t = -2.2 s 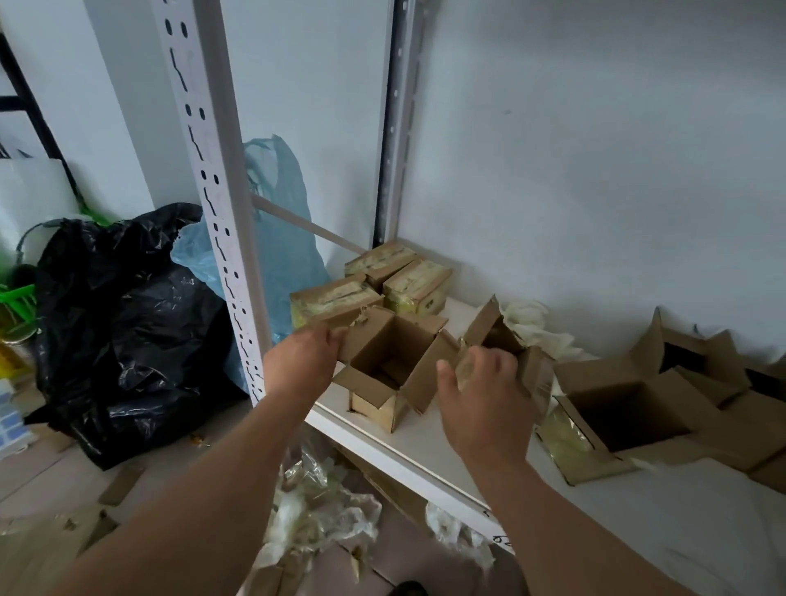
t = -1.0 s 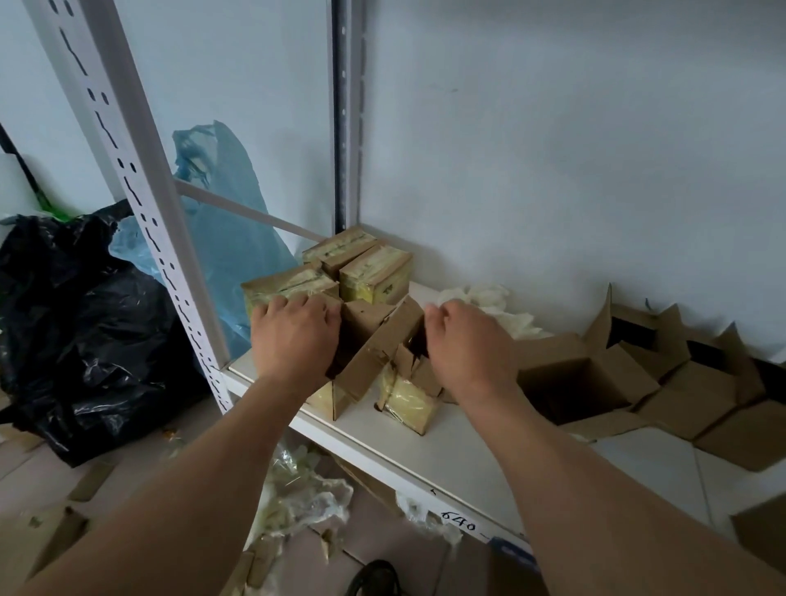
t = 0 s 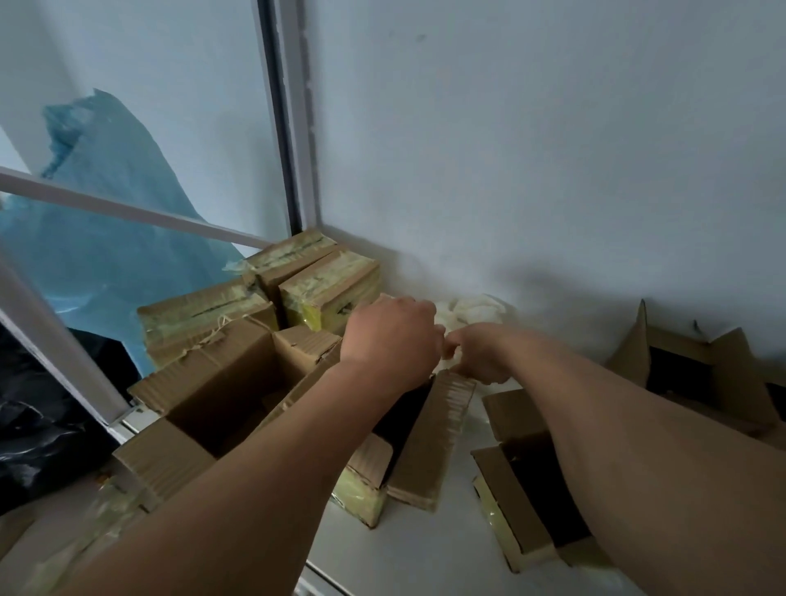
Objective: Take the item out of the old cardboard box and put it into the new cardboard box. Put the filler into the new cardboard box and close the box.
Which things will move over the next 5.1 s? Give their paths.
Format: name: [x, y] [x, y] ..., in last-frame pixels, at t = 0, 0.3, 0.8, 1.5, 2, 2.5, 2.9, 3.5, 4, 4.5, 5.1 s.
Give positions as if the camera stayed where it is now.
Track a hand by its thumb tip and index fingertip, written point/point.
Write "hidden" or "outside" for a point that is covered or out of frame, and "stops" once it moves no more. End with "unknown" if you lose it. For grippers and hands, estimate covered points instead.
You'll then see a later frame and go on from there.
large white filler wad: [457, 360] [492, 398] [574, 352] [780, 391] hidden outside outside outside outside outside outside
left hand: [438, 314]/[423, 317] [444, 310]/[426, 314] [487, 309]/[463, 325] [616, 341]/[590, 358] outside outside outside outside outside outside outside
right hand: [449, 369]/[445, 357] [475, 371]/[481, 372] [553, 307]/[547, 292] [710, 323]/[698, 316] outside outside outside outside outside outside outside

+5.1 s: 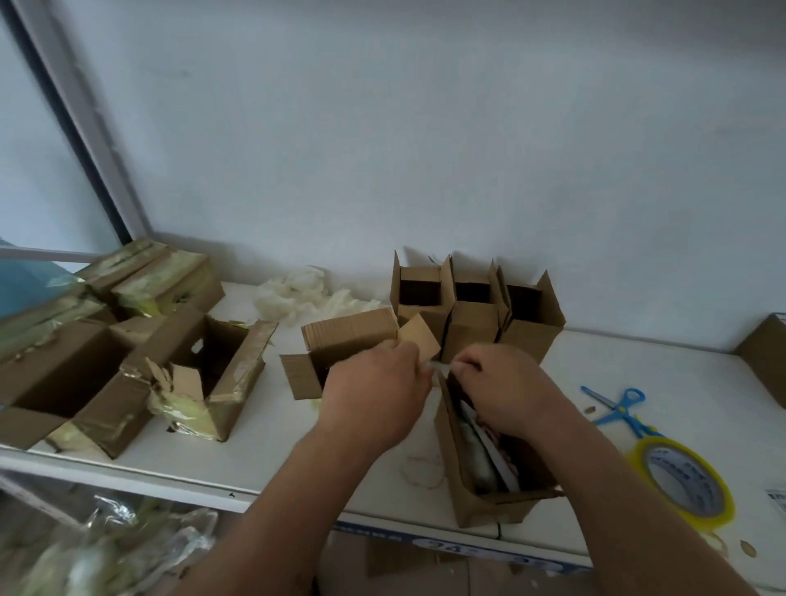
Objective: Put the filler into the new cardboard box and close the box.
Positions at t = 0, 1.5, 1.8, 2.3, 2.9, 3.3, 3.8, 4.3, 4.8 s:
small brown shipping box: [494, 461] [494, 461] [494, 461] [494, 461] [494, 461] [494, 461] [494, 461] [488, 442] [483, 442]
small white filler wad: [350, 305] [328, 263] [430, 298] [501, 396] [524, 424] [516, 436] [511, 431] stops
left hand: [433, 351]/[414, 373] [323, 288]/[323, 293] [403, 329]/[397, 337] [469, 388]/[460, 363] [460, 394]/[453, 371] [454, 393]/[449, 367] [452, 385]/[445, 364] [494, 368]/[480, 329] [494, 337]/[482, 358]
right hand: [455, 356]/[446, 372] [330, 271]/[344, 255] [425, 300]/[448, 289] [506, 398]/[512, 393] [536, 421]/[539, 416] [523, 439]/[513, 426] [517, 459]/[512, 416] [523, 471]/[545, 391] [511, 465]/[552, 387]

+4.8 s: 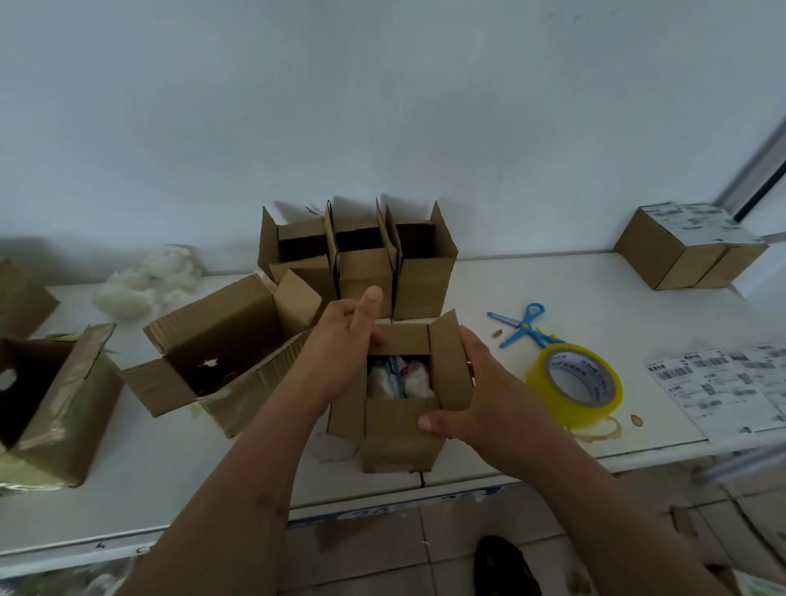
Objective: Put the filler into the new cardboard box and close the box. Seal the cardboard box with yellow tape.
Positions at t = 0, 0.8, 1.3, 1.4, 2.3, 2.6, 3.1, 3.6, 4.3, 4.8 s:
small brown shipping box: [400, 396] [396, 406] [398, 409] [400, 408] [426, 404] [430, 404] [437, 404] [447, 407] stops
yellow tape roll: [575, 383] [575, 383] [575, 383] [575, 383] [575, 383] [586, 383] [575, 362] [542, 354] [534, 324] [511, 324]
left hand: [375, 286]/[376, 311] [380, 318]/[387, 306] [393, 326]/[383, 320] [393, 329]/[382, 322] [414, 327]/[409, 333] [423, 318]/[398, 317] [422, 306]/[402, 303] [431, 321]/[408, 313] [433, 289]/[435, 292] [475, 318]/[475, 322]
right hand: [417, 419]/[443, 326] [391, 418]/[409, 335] [406, 392]/[408, 363] [399, 401]/[409, 363] [442, 388]/[446, 380] [540, 395]/[553, 373] [568, 374]/[559, 364] [599, 356]/[572, 355] [573, 329]/[530, 312] [555, 327]/[507, 319]

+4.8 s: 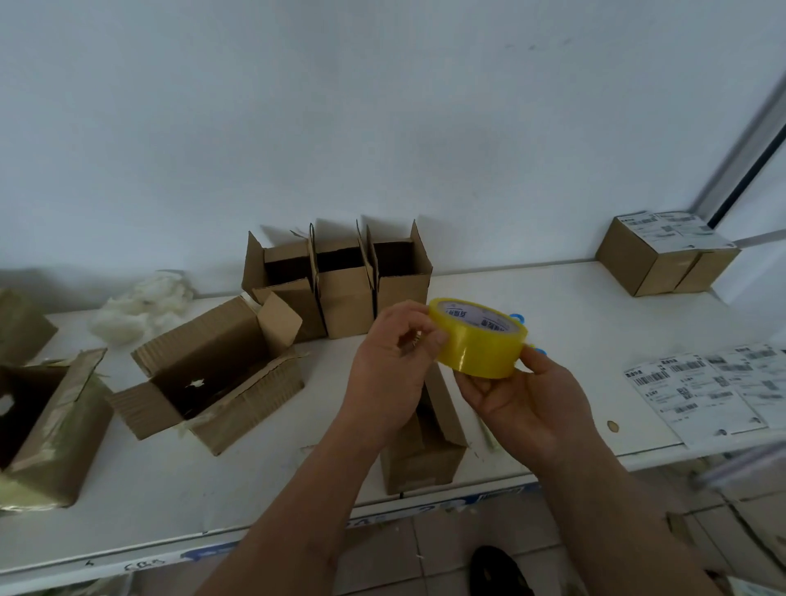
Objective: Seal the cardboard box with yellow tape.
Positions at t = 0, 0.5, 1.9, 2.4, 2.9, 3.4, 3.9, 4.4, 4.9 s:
small brown shipping box: [424, 430] [424, 430] [424, 430] [403, 417] [405, 429] [406, 436] [416, 432] [419, 433] [423, 430]
yellow tape roll: [476, 337] [466, 350] [429, 394] [432, 394] [428, 398] [449, 440] [475, 535] [474, 553] [461, 542]
left hand: [439, 333]/[437, 337] [426, 288]/[428, 298] [393, 315]/[394, 322] [389, 360]/[396, 361] [435, 355]/[428, 349] [426, 349]/[415, 358] [428, 336]/[416, 363] [436, 335]/[419, 343] [457, 383]/[422, 360]
right hand: [518, 338]/[474, 332] [463, 331]/[478, 354] [416, 336]/[427, 367] [414, 336]/[431, 366] [420, 345]/[416, 355] [440, 367]/[446, 406] [436, 453]/[440, 479] [440, 476]/[445, 500] [437, 471]/[436, 496]

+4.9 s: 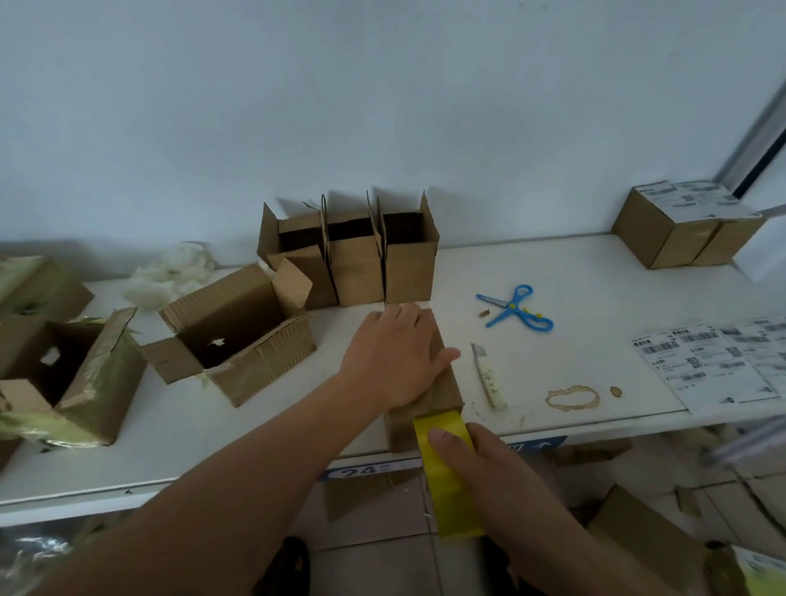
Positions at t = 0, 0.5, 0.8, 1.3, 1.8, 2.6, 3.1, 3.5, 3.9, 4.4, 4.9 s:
small brown shipping box: [421, 381] [414, 372] [413, 371] [414, 371] [413, 358] [424, 352] stops
yellow tape roll: [451, 474] [445, 461] [443, 477] [442, 464] [437, 470] [447, 456] [445, 455] [444, 457] [445, 463] [440, 458] [440, 459]
pale utility knife: [489, 376] [489, 376] [489, 376] [489, 376] [489, 376] [489, 376] [483, 365] [501, 360] [483, 403] [480, 403] [498, 361]
left hand: [457, 342]/[425, 322] [454, 364]/[415, 308] [454, 364]/[413, 309] [451, 394]/[412, 320] [449, 376]/[411, 311] [429, 390]/[433, 409] [437, 393]/[434, 399] [433, 403]/[435, 410] [437, 408]/[436, 407] [431, 401]/[430, 400] [446, 398]/[441, 399]
right hand: [433, 416]/[433, 440] [434, 420]/[427, 441] [434, 425]/[425, 446] [432, 443]/[430, 455] [429, 419]/[428, 444] [449, 388]/[438, 408] [472, 380]/[494, 373] [514, 362]/[514, 351] [475, 402]/[467, 390] [483, 402]/[480, 390] [492, 361]/[508, 342]

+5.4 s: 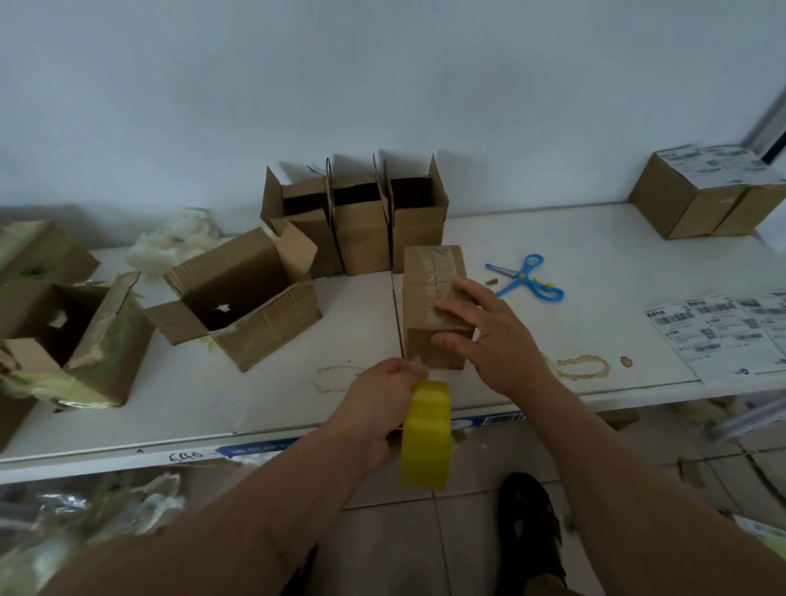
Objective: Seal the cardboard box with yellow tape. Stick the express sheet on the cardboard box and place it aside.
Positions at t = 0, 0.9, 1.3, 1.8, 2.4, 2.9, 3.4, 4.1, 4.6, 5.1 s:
small brown shipping box: [436, 305] [429, 289] [429, 289] [429, 289] [429, 289] [429, 289] [435, 292] [440, 325] [445, 332] [432, 314]
yellow tape roll: [426, 434] [399, 397] [405, 392] [411, 388] [417, 390] [340, 356] [376, 354] stops
pale utility knife: [513, 336] [528, 350] stops
left hand: [427, 367]/[432, 369] [400, 342]/[401, 323] [404, 348]/[413, 333] [413, 347]/[422, 323] [404, 339]/[408, 346] [386, 336]/[385, 342] [386, 254]/[391, 247] [443, 265]/[425, 263] [437, 266]/[437, 270] [558, 310]/[545, 309]
right hand: [435, 335]/[437, 302] [421, 345]/[416, 344] [421, 338]/[413, 349] [431, 338]/[422, 348] [423, 335]/[417, 341] [446, 315]/[453, 307] [419, 336]/[459, 261] [432, 371]/[455, 296] [434, 381]/[450, 320] [616, 324]/[615, 315]

